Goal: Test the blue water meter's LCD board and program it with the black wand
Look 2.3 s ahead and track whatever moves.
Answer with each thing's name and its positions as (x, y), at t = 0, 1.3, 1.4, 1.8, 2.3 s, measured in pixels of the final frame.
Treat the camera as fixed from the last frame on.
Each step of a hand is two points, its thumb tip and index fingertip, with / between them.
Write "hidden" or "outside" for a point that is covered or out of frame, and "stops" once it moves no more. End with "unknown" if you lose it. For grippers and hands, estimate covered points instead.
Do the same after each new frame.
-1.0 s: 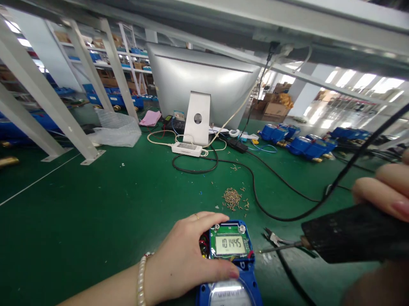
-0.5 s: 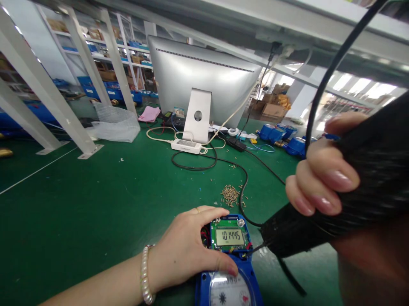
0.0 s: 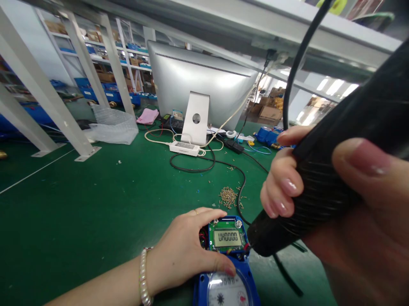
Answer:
black corded wand tool: (339, 166) (396, 169) (389, 164) (305, 157) (319, 157)
left hand: (238, 276)/(229, 215) (229, 250)/(225, 206) (198, 204)/(214, 195) (200, 198)/(195, 208) (199, 199)/(196, 209)

